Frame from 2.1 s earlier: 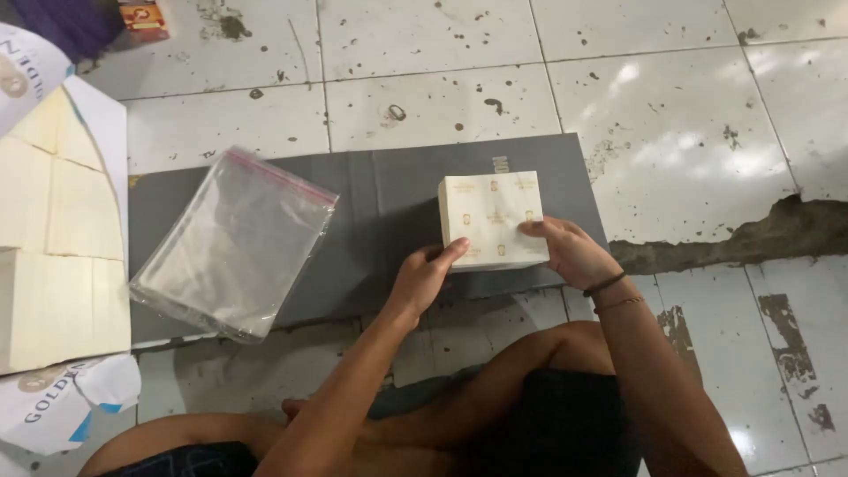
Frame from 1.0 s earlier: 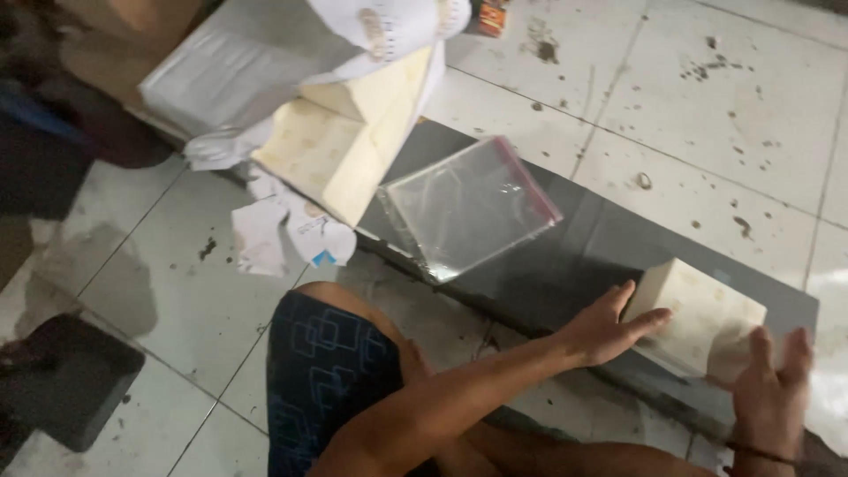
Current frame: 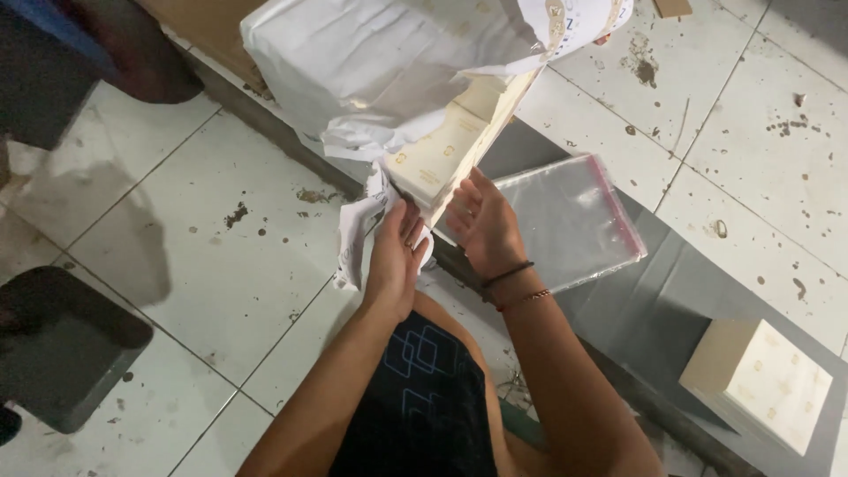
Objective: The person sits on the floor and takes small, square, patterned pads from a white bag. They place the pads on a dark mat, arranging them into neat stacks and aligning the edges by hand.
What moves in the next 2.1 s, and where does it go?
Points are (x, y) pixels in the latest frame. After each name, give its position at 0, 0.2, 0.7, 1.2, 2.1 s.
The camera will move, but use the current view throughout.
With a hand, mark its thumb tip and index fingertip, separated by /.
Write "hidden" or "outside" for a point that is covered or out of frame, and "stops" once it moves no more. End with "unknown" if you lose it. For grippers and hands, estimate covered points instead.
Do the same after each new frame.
left hand: (399, 198)/(407, 199) (407, 175)/(417, 185) (398, 196)/(421, 219) (393, 197)/(420, 223) (407, 204)/(411, 190)
right hand: (475, 166)/(463, 182) (464, 172)/(446, 193) (475, 193)/(457, 191) (470, 184)/(459, 175) (456, 134)/(457, 159)

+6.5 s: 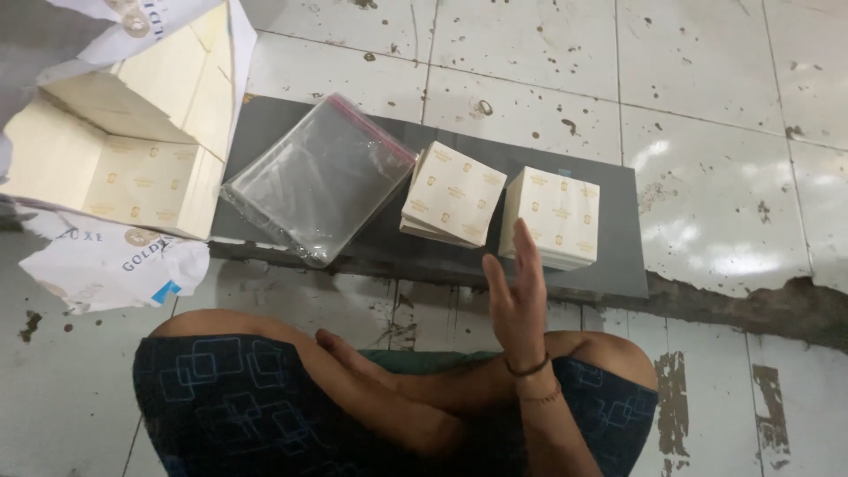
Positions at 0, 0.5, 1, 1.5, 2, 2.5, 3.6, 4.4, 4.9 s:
thin stack of patterned square pads: (148, 186) (148, 186) (148, 186) (148, 186) (148, 186) (159, 185) (168, 187) (179, 196) (239, 177)
right hand: (490, 258)/(521, 219) (576, 307)/(579, 291) (503, 228)/(517, 191) (489, 175)/(510, 164) (420, 178)/(444, 138) (153, 177)/(180, 180) (149, 166)/(158, 175) (153, 171)/(163, 184) (231, 145)/(261, 155)

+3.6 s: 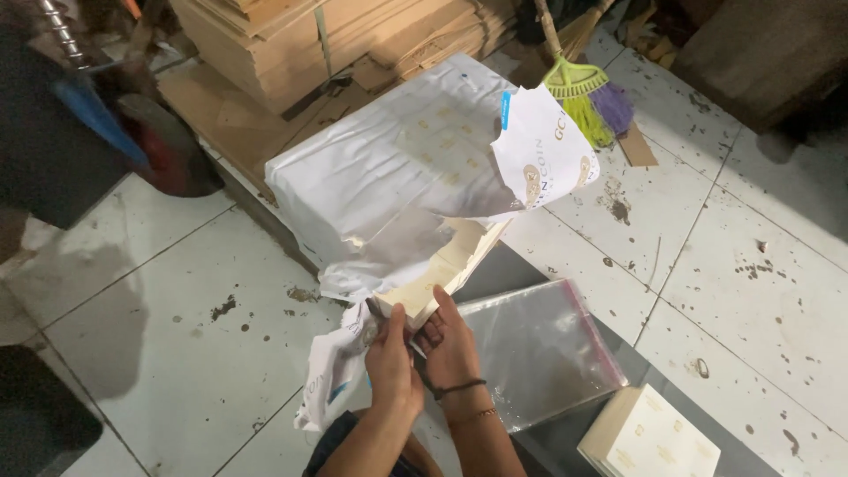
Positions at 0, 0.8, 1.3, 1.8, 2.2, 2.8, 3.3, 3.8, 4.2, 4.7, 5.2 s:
thin stack of patterned square pads: (416, 294) (412, 300) (514, 354) outside outside outside outside outside outside outside outside
left hand: (397, 307)/(405, 308) (379, 331)/(396, 323) (397, 323)/(440, 327) outside outside outside outside outside outside outside outside
right hand: (436, 289)/(424, 289) (421, 283)/(414, 290) (553, 347)/(545, 348) outside outside outside outside outside outside outside outside

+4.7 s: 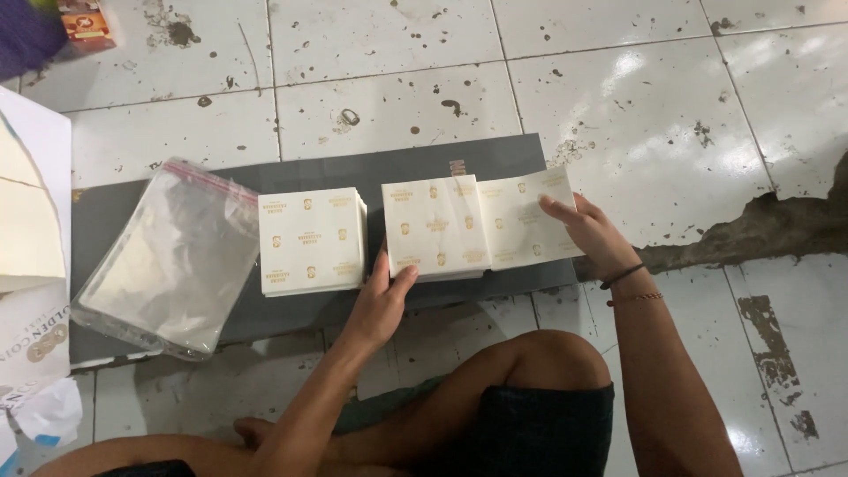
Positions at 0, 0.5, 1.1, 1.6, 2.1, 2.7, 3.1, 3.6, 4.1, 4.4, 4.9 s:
stack of patterned square pads: (433, 228) (433, 230) (431, 240) (435, 238) (431, 236) (405, 249) stops
thin stack of patterned square pads: (529, 219) (524, 224) (524, 224) (524, 224) (523, 230) (513, 227) (517, 223) (518, 222) (500, 221) (497, 221) (509, 217)
small batch of patterned pads: hidden (432, 226) (434, 229) (543, 205) (530, 214) (522, 218) (523, 216) (522, 216) (504, 216) (500, 219) (511, 214)
left hand: (420, 264)/(395, 238) (408, 256)/(384, 231) (408, 263)/(384, 230) (406, 272)/(384, 232) (407, 273)/(378, 235) (230, 248)/(237, 252) (247, 227)/(259, 239) (258, 225)/(264, 239) (268, 226)/(277, 239) (247, 228)/(265, 242) (280, 261)/(258, 237)
right hand: (532, 195)/(538, 189) (515, 198)/(521, 195) (460, 224)/(475, 215) (589, 204)/(588, 191) (553, 216)/(561, 214) (546, 202)/(559, 213) (550, 206)/(557, 220) (542, 212)/(551, 219) (519, 208)/(539, 215) (521, 203)/(536, 220) (504, 197)/(528, 174)

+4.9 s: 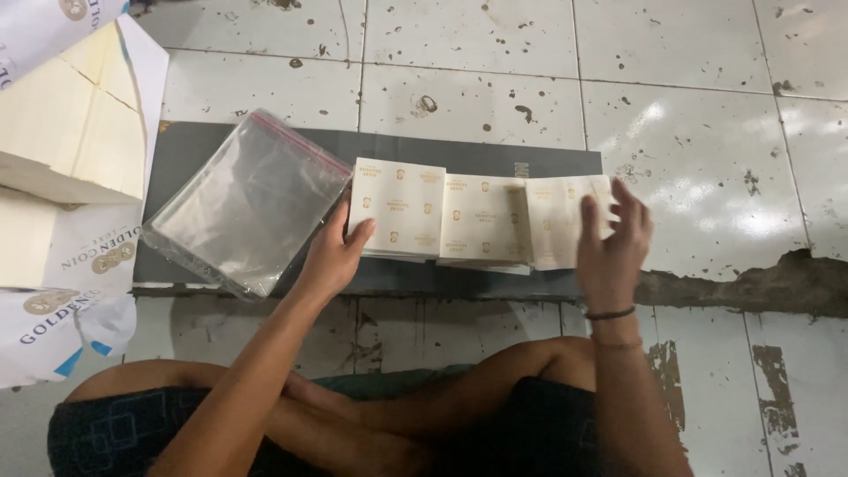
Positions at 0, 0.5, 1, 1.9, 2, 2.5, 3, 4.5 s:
stack of patterned square pads: (396, 209) (392, 212) (377, 236) (394, 214) stops
thin stack of patterned square pads: (567, 223) (567, 223) (567, 223) (567, 223) (567, 223) (567, 223) (567, 223) (587, 225)
small batch of patterned pads: (568, 220) (568, 220) (568, 220) (568, 220) (568, 220) (568, 220) (568, 220) (588, 222)
small batch of patterned pads: (396, 205) (394, 206) (419, 191) (480, 213) (482, 214) (490, 215) stops
left hand: (379, 219)/(350, 195) (368, 221)/(348, 199) (341, 209)/(337, 192) (452, 265)/(459, 223) (458, 264)/(461, 224) (457, 265)/(468, 225) (456, 261)/(467, 223) (506, 269)/(527, 226)
right hand: (590, 199)/(616, 182) (431, 205)/(447, 189) (452, 200)/(462, 169) (525, 228)/(535, 209) (529, 231)/(537, 208) (531, 233)/(541, 205) (528, 233)/(538, 205) (607, 229)/(627, 229)

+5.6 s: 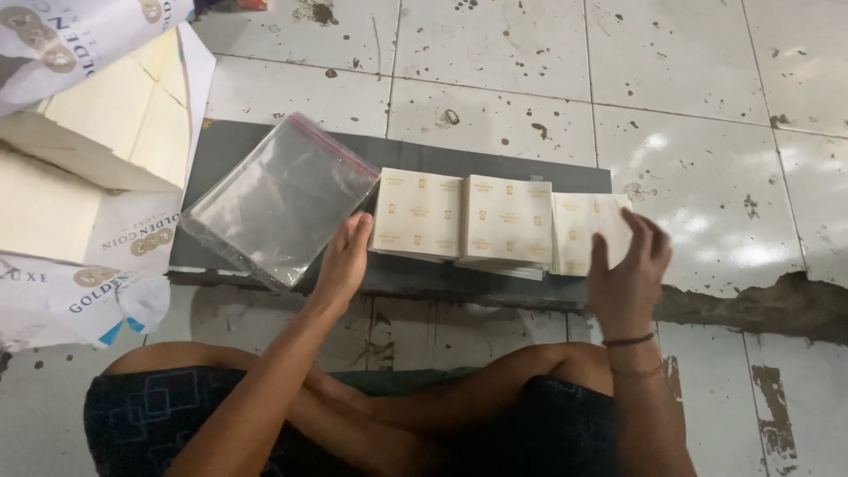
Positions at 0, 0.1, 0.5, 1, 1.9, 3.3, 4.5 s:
left hand: (367, 214)/(364, 212) (367, 208)/(366, 217) (388, 191)/(368, 216) (401, 190)/(369, 210) (407, 194)/(373, 210) (416, 196)/(374, 200) (420, 187)/(375, 203)
right hand: (602, 237)/(623, 211) (521, 256)/(528, 229) (438, 273)/(428, 243) stops

